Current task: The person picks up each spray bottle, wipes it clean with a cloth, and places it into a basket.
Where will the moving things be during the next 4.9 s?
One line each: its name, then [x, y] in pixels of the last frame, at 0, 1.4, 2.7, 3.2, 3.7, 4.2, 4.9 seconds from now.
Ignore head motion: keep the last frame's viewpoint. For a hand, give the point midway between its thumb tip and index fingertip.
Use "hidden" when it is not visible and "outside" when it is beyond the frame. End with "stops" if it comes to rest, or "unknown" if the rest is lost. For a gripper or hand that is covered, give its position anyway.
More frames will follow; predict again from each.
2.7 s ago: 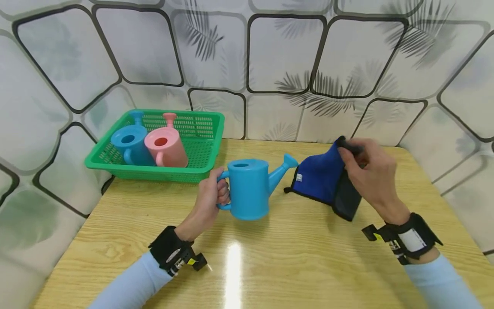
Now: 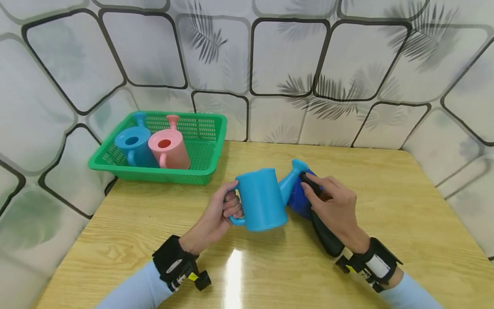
blue plastic watering can: [262, 200] [258, 183] [260, 183] [259, 182] [251, 176] [256, 180] [257, 181]
blue and dark grey cloth: [307, 203] [309, 193] [311, 193] [311, 197] [309, 188] [308, 179] [292, 188]
left hand: [230, 191] [229, 192] [230, 193] [230, 191] [222, 187] [225, 189] [226, 191]
right hand: [303, 184] [278, 206] [276, 212] [272, 218] unknown

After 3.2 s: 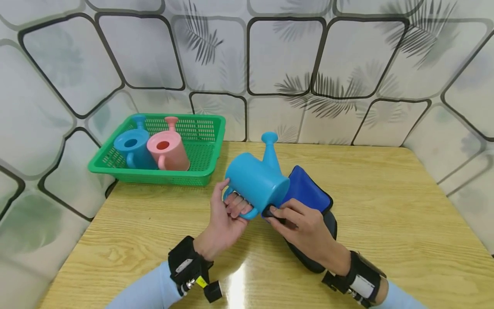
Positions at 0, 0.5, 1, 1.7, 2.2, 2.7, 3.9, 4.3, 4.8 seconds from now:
blue plastic watering can: [257, 182] [248, 176] [253, 180] [254, 181] [251, 179] [252, 178] [254, 180] stops
blue and dark grey cloth: [308, 197] [307, 187] [306, 179] [290, 187] [295, 196] [288, 202] [291, 199] [289, 207] [288, 206]

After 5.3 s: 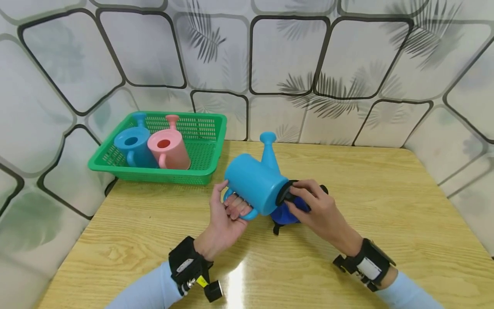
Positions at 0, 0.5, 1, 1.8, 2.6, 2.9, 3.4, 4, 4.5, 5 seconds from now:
blue plastic watering can: [257, 183] [256, 183] [255, 184] [255, 196] [266, 196] [268, 198] [266, 198] [265, 194] [265, 199] [269, 206]
blue and dark grey cloth: [289, 209] [292, 203] [297, 197] [301, 190] [310, 178] [304, 185] [300, 187] [306, 179] [304, 182] [300, 189]
left hand: [226, 193] [226, 194] [225, 194] [230, 192] [248, 202] [249, 205] [250, 205] [249, 203] [245, 207] [245, 212]
right hand: [288, 199] [280, 210] [275, 222] [322, 166] [289, 162] [275, 179] [276, 192] [279, 214] [280, 207] [281, 197]

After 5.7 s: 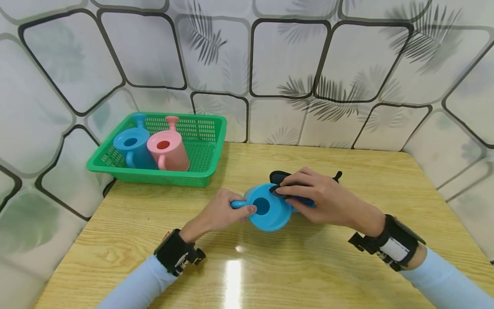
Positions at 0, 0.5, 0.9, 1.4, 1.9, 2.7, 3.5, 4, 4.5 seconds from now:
blue plastic watering can: [268, 207] [266, 207] [266, 206] [264, 210] [273, 219] [278, 228] [276, 222] stops
blue and dark grey cloth: [301, 194] [304, 195] [310, 191] [306, 196] [306, 198] [304, 199] [318, 198] [319, 203] [319, 198]
left hand: [246, 215] [247, 215] [246, 214] [241, 220] [250, 236] [256, 247] [254, 243] stops
right hand: [283, 200] [284, 215] [284, 229] [289, 220] [293, 198] [278, 202] [279, 236] [280, 246] [283, 222]

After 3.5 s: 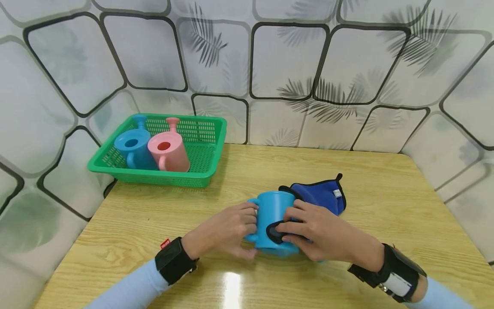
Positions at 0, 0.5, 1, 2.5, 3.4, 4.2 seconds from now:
left hand: [254, 243] [254, 240] [253, 242] [249, 234] [251, 240] [252, 245]
right hand: [279, 236] [280, 246] [282, 222] [285, 238] [291, 220] [294, 209]

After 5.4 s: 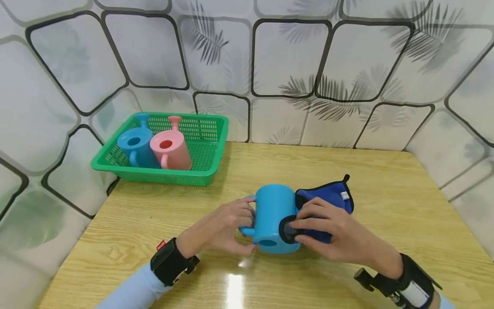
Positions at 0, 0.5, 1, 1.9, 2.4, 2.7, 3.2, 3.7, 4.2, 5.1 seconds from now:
blue plastic watering can: [276, 219] [282, 227] [282, 226] [277, 226] [278, 227] [280, 228] [277, 226] [271, 219] [276, 224] [271, 222]
right hand: [294, 235] [300, 220] [304, 215] [299, 234] [302, 232] [307, 210] [310, 217] [317, 233] [313, 231] [315, 242]

